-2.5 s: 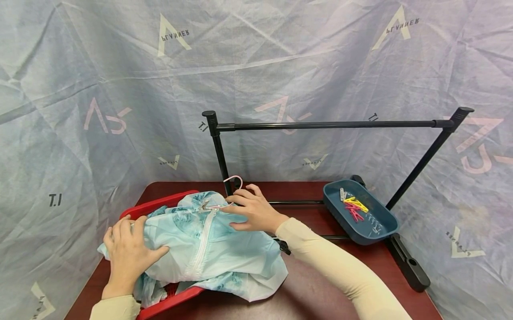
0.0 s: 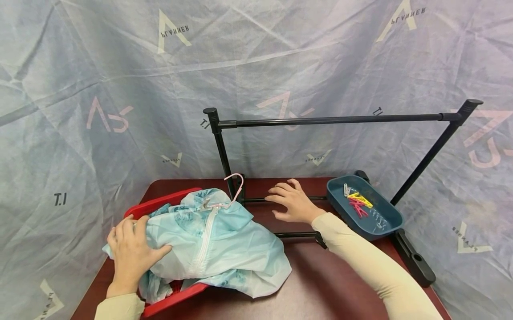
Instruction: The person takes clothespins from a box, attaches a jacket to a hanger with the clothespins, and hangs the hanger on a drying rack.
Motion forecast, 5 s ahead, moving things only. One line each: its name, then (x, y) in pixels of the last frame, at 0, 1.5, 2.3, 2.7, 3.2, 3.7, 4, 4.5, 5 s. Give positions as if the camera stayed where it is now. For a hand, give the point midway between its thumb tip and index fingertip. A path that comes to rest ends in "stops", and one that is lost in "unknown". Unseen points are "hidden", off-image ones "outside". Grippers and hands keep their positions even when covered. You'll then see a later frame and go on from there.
right hand: (270, 206) (290, 202) (304, 199) (310, 199) (318, 198) (324, 200) (328, 200) (334, 200) (339, 199)

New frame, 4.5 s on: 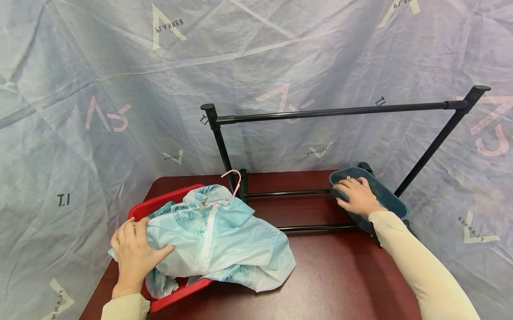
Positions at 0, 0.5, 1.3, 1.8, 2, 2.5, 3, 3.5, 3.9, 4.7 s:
right hand: (336, 194) (342, 193) (350, 192) (354, 192) (354, 192) (357, 191) (358, 194) (361, 198) (363, 201) (366, 205)

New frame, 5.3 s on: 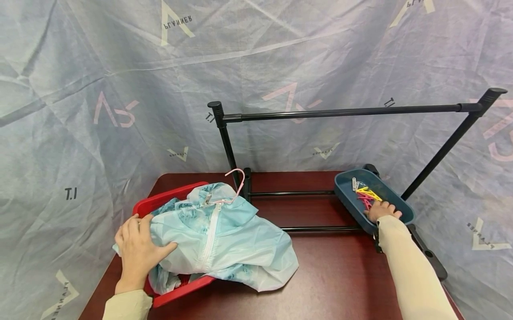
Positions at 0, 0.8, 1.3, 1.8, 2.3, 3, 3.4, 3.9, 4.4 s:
pink clothespin: (368, 204) (371, 204) (371, 202) (371, 199) (370, 196) (369, 194) (367, 192) (364, 191) (360, 189)
right hand: (373, 208) (378, 207) (379, 205) (378, 203) (376, 201) (375, 199) (373, 198) (370, 196) (367, 196)

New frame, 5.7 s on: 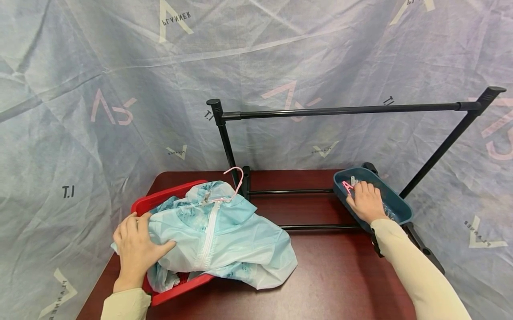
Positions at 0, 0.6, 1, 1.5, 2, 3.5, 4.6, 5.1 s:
pink clothespin: (348, 188) (342, 190) (340, 192) (337, 195) (334, 198) (320, 208) (311, 216) (308, 219)
right hand: (355, 194) (350, 196) (348, 198) (344, 201) (342, 203) (328, 212) (319, 220) (316, 223)

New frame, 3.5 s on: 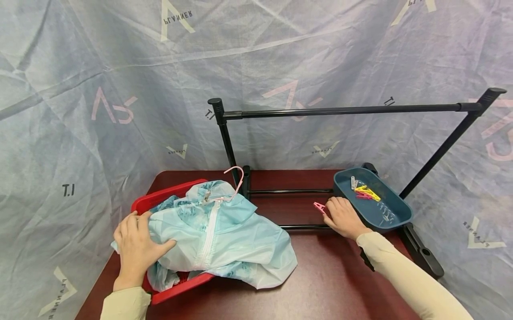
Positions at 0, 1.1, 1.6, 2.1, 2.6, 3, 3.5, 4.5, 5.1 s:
pink clothespin: (320, 208) (312, 216) (309, 219) (304, 223) (301, 224) (298, 226) (295, 228) (288, 230) (285, 229)
right hand: (328, 212) (319, 220) (316, 223) (312, 227) (308, 228) (305, 230) (302, 231) (297, 233) (292, 232)

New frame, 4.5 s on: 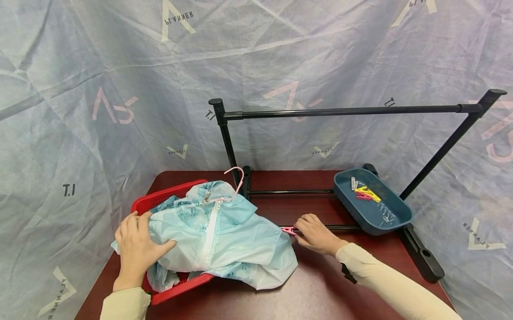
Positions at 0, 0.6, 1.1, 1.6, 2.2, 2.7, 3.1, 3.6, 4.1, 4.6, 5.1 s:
pink clothespin: (289, 230) (285, 230) (283, 228) (282, 226) (281, 224) (278, 224) (277, 224) (275, 224) (273, 224) stops
right hand: (297, 234) (293, 233) (290, 231) (290, 228) (288, 227) (286, 227) (284, 227) (282, 227) (280, 227) (278, 227) (276, 227)

